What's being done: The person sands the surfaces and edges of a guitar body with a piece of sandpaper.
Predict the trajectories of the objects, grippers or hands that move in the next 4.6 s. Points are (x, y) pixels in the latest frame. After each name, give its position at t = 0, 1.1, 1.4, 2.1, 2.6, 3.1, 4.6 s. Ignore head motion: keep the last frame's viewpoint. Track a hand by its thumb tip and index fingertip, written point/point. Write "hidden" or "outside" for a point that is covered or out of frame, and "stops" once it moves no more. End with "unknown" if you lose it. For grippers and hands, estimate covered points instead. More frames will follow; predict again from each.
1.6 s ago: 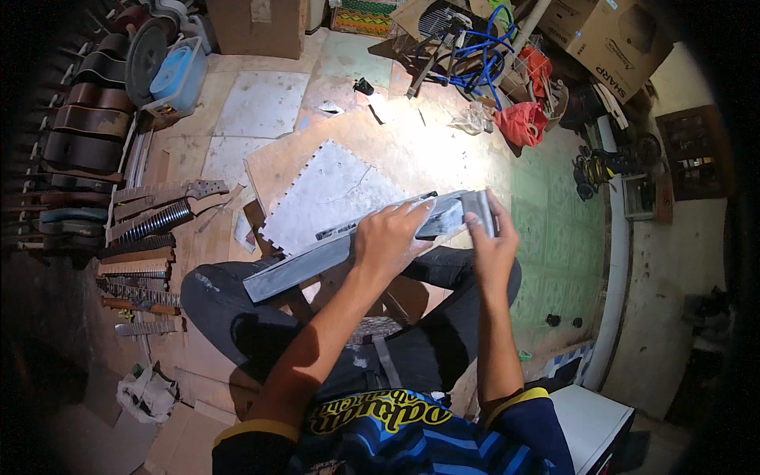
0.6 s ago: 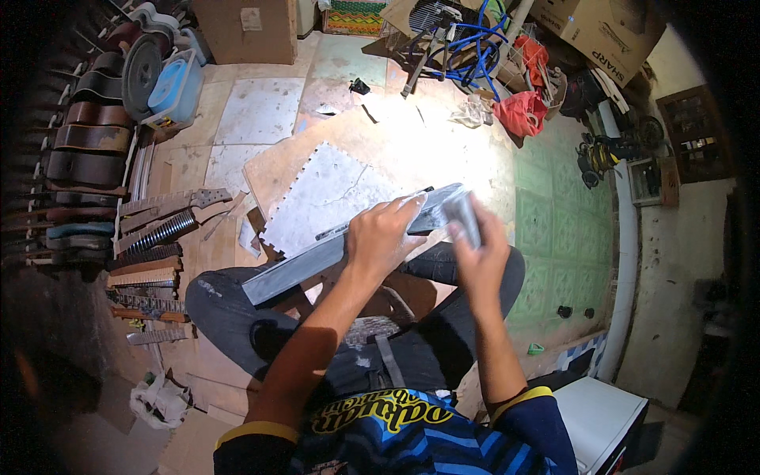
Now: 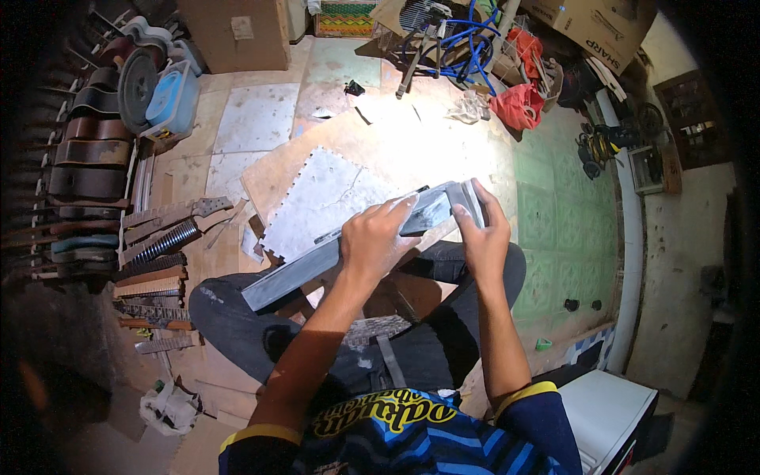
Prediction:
grey guitar body: (342, 249) (339, 241) (339, 240) (337, 235) (337, 226) (329, 224) (337, 242)
piece of grey sandpaper: (467, 205) (415, 247) (424, 238) (423, 234) (463, 190) (392, 215) (417, 195)
left hand: (408, 239)/(408, 200) (392, 231)/(391, 190) (393, 231)/(391, 191) (393, 223)/(387, 184) (390, 218)/(384, 179) (383, 212)/(375, 176) (381, 211)/(384, 194)
right hand: (449, 219)/(466, 189) (414, 264)/(417, 202) (419, 261)/(420, 199) (412, 257)/(429, 192) (449, 197)/(470, 174) (395, 221)/(415, 196) (406, 215)/(420, 175)

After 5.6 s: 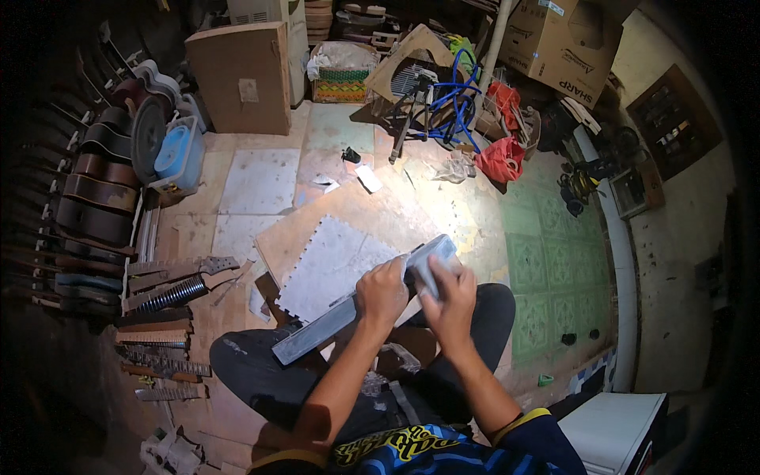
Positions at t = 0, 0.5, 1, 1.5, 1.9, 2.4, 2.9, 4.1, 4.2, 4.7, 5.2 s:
grey guitar body: (361, 300) (361, 302) (361, 302) (359, 302) (362, 303) (359, 291) (356, 284) (362, 286) (355, 288) (356, 293) (362, 301)
piece of grey sandpaper: (427, 274) (424, 286) (425, 288) (432, 279) (453, 263) (465, 242) (427, 287) (415, 275) (410, 275) (451, 280) (427, 289)
left hand: (401, 274)/(404, 262) (408, 276)/(406, 261) (411, 279)/(405, 262) (408, 279)/(403, 261) (410, 282)/(405, 262) (403, 275)/(394, 248) (392, 271)/(402, 257) (401, 270)/(397, 249) (399, 271)/(392, 248) (406, 279)/(393, 251) (409, 286)/(405, 258)
right hand: (426, 282)/(436, 251) (430, 289)/(442, 260) (426, 294)/(437, 264) (426, 294)/(437, 263) (438, 272)/(451, 244) (454, 248)/(463, 233) (422, 292)/(430, 275) (413, 275)/(416, 274) (414, 274)/(421, 272) (445, 284)/(450, 270) (430, 300)/(426, 274)

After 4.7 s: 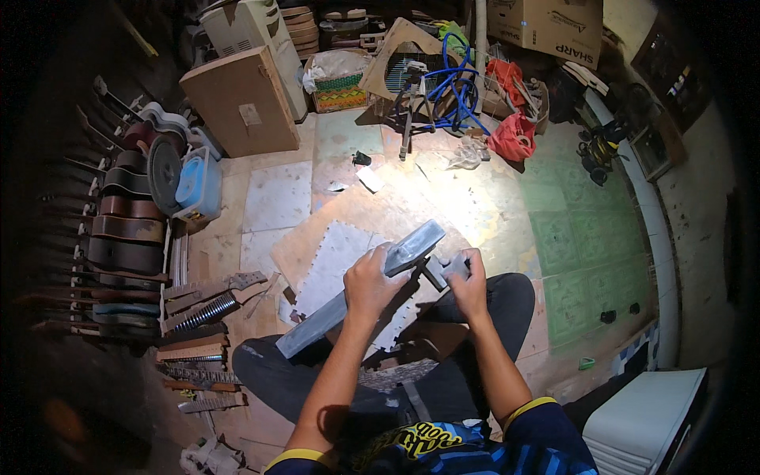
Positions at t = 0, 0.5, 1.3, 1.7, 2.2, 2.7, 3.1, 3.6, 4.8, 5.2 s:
grey guitar body: (357, 291) (364, 298) (367, 300) stops
piece of grey sandpaper: (455, 267) (422, 279) (429, 278) (430, 269) (428, 262) (434, 268) (433, 258) (437, 263) (438, 254) (438, 251)
left hand: (406, 272)/(389, 246) (410, 279)/(400, 251) (409, 282)/(405, 254) (407, 280)/(402, 252) (400, 280)/(401, 255) stops
right hand: (449, 272)/(452, 257) (429, 291)/(418, 264) (438, 286)/(427, 262) (434, 284)/(426, 257) (431, 285)/(416, 260) (429, 288)/(414, 261) (425, 285)/(414, 260) (426, 279)/(415, 254) stops

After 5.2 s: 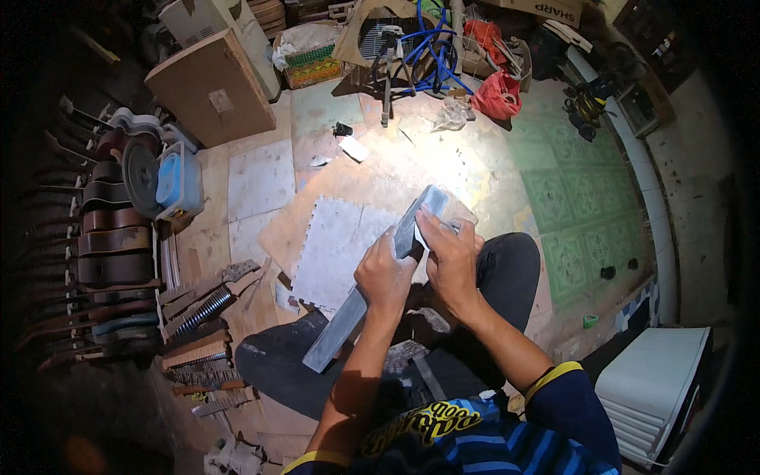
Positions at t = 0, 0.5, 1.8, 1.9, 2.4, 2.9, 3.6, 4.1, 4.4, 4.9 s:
grey guitar body: (370, 279) (371, 280) (389, 289) stops
piece of grey sandpaper: (437, 221) (445, 210) (463, 262) (462, 263) (467, 258) (457, 273) (451, 277) (448, 270) (456, 258) (452, 263)
left hand: (401, 248)/(391, 228) (415, 251)/(393, 229) (439, 271)/(421, 243) (435, 274)/(419, 244) (435, 275)/(422, 243) (431, 271)/(417, 243) (428, 270)/(416, 242) stops
right hand: (425, 253)/(408, 227) (452, 228)/(439, 202) (451, 255)/(458, 256) (449, 254)/(458, 256) (451, 252)/(464, 252) (444, 261)/(456, 260) (440, 262)/(453, 261) (434, 260)/(448, 258) (436, 252)/(450, 252) (442, 247)/(457, 248)

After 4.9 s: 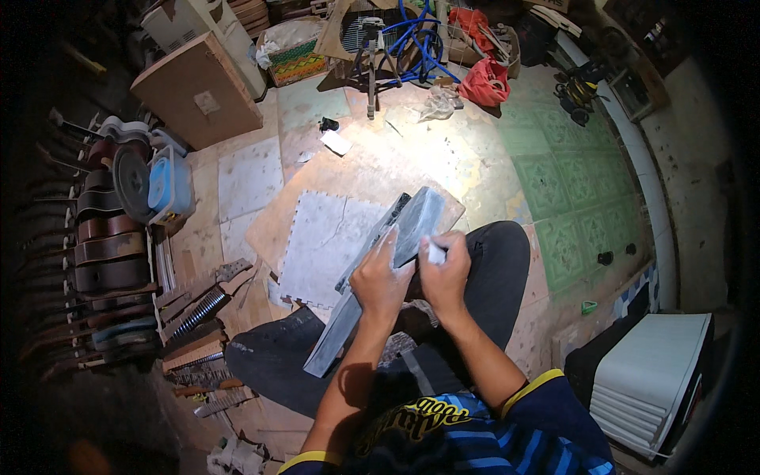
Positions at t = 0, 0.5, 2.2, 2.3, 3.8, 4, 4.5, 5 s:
piece of grey sandpaper: (435, 253) (432, 259) (466, 268) (469, 268) (424, 234) (426, 234) (424, 240) (422, 245)
left hand: (409, 256)/(392, 229) (409, 258)/(392, 228) (403, 242)/(379, 222) (402, 241)/(379, 221) (400, 254)/(392, 224) (399, 253)/(391, 223) (398, 252)/(390, 225) (391, 251)/(384, 223)
right hand: (424, 236)/(439, 236) (417, 248)/(431, 247) (465, 246)/(446, 237) (472, 244)/(449, 237) (431, 259)/(417, 234) (431, 253)/(421, 231) (425, 262)/(417, 239) (423, 264)/(414, 242)

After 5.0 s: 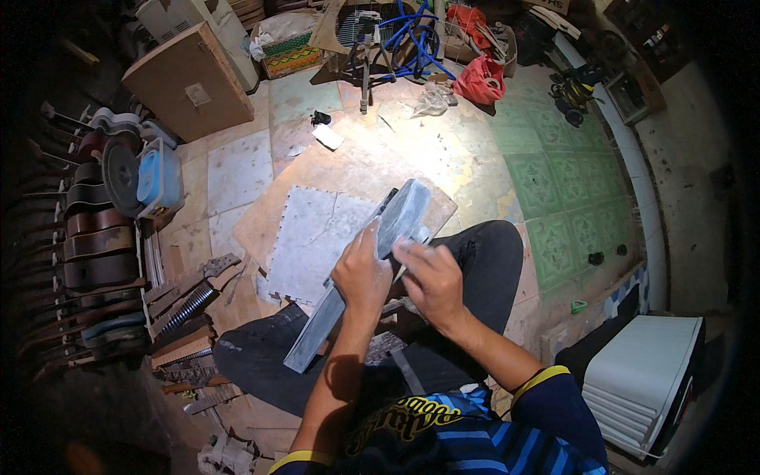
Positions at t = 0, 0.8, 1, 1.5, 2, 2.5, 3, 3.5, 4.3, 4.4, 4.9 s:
piece of grey sandpaper: (412, 243) (413, 234) (411, 240) (412, 235) (415, 239) (408, 236) (410, 237) (421, 238) (432, 191) (405, 219) (429, 202)
left hand: (381, 249)/(374, 221) (386, 251)/(376, 221) (391, 251)/(379, 220) (378, 250)/(375, 220) (382, 249)/(375, 219) (381, 242)/(374, 216) (386, 244)/(370, 219) (390, 250)/(370, 219) (392, 250)/(380, 222) (392, 253)/(376, 224) (399, 259)/(382, 226)
right hand: (413, 263)/(405, 241) (410, 261)/(401, 237) (417, 258)/(407, 234) (412, 258)/(401, 233) (414, 254)/(407, 228) (409, 259)/(400, 232) (403, 269)/(395, 245) (423, 252)/(412, 226) (437, 220)/(413, 194) (421, 242)/(389, 227) (433, 227)/(409, 215)

